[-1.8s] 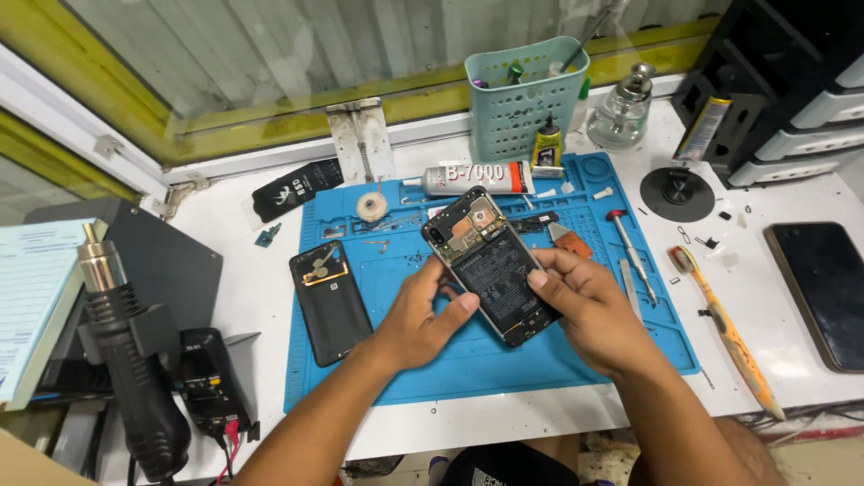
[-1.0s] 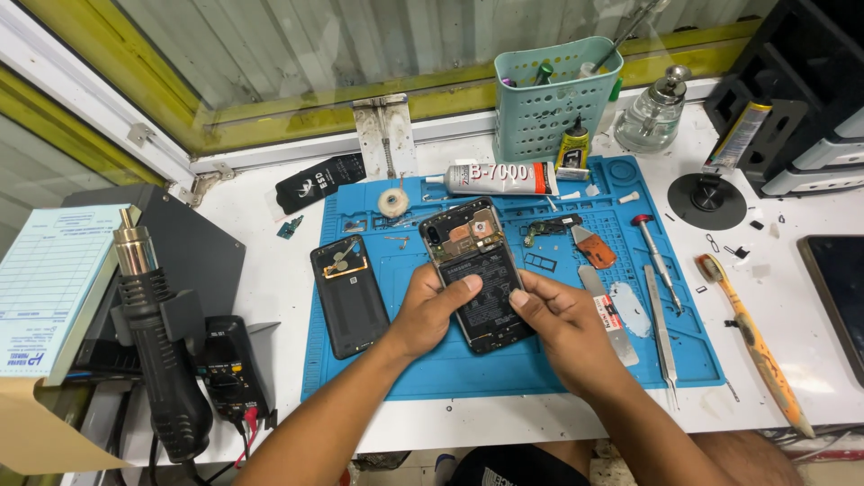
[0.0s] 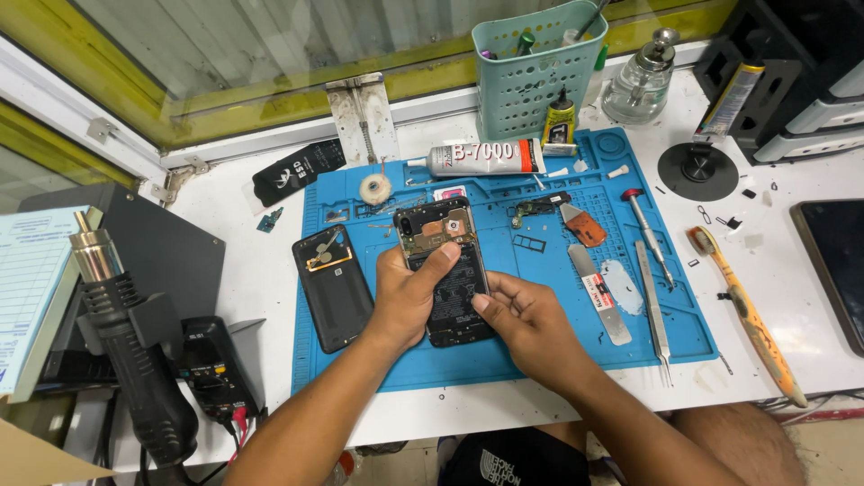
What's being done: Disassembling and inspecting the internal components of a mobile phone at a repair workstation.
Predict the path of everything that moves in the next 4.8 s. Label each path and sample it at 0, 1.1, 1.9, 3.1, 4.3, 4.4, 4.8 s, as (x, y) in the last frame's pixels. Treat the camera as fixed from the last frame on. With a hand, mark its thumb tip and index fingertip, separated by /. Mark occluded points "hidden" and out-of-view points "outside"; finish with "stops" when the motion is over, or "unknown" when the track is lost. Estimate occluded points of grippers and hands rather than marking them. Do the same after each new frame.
opened phone with exposed battery: (447, 271) (448, 274) (422, 258) (450, 248) (463, 291) stops
small metal connector bracket: hidden hidden hidden hidden (492, 262) (490, 265) (512, 274)
left hand: (460, 239)/(459, 241) (439, 257)/(491, 239) (400, 222)/(448, 224) (441, 232)/(471, 221) (424, 257)/(500, 242) (425, 256)/(495, 244) (427, 258)/(505, 256)
right hand: (475, 298)/(455, 273) (478, 291)/(458, 279) (501, 283)/(502, 262) (303, 243)/(307, 243) (535, 267)/(518, 256) (533, 270)/(519, 255) (534, 289)/(527, 266)

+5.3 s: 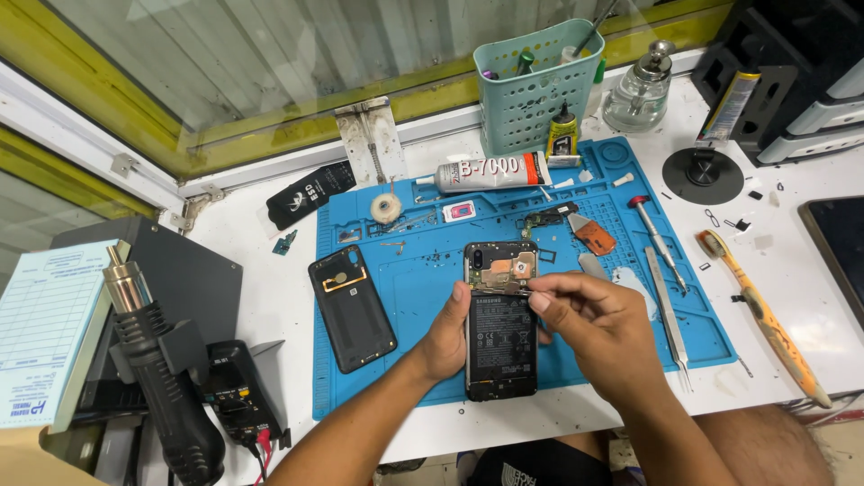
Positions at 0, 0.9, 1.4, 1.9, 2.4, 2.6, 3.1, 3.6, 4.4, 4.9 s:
opened phone with exposed battery: (501, 320) (506, 324) (508, 326) (508, 327) (514, 329) (518, 330) (518, 333) (515, 331) stops
small metal connector bracket: (513, 289) (520, 290) (520, 296) (520, 295) (520, 299) (520, 300) (520, 303) (525, 301) stops
left hand: (460, 284)/(538, 292) (491, 290)/(537, 295) (492, 297)/(534, 306) (494, 296)/(542, 300) (511, 294)/(540, 333) (517, 297)/(549, 336) (514, 298)/(545, 329) (523, 297)/(542, 333) (518, 292)/(518, 331) (516, 283)/(518, 321)
right hand: (534, 302)/(528, 289) (543, 305)/(544, 290) (542, 306)/(543, 295) (552, 302)/(549, 289) (543, 302)/(542, 295) (544, 299)/(543, 294) (547, 300)/(547, 299) (548, 302)/(542, 298) (549, 307)/(550, 307) (551, 304)/(550, 302)

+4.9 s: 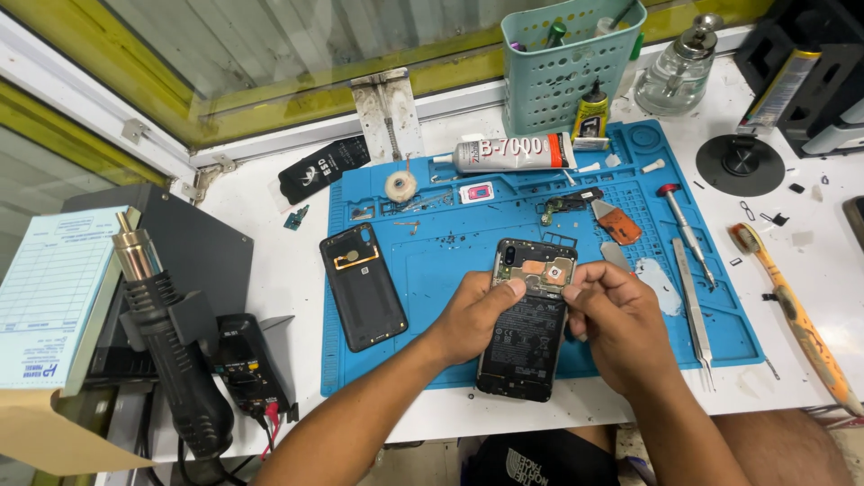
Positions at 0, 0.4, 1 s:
opened phone with exposed battery: (527, 319) (515, 280) (512, 285)
small metal connector bracket: (544, 290) (523, 248) (514, 245)
left hand: (535, 269)/(535, 308) (498, 250)/(514, 260) (490, 241)/(537, 254)
right hand: (568, 292)/(567, 290) (479, 340)/(476, 322) (346, 333)/(334, 314)

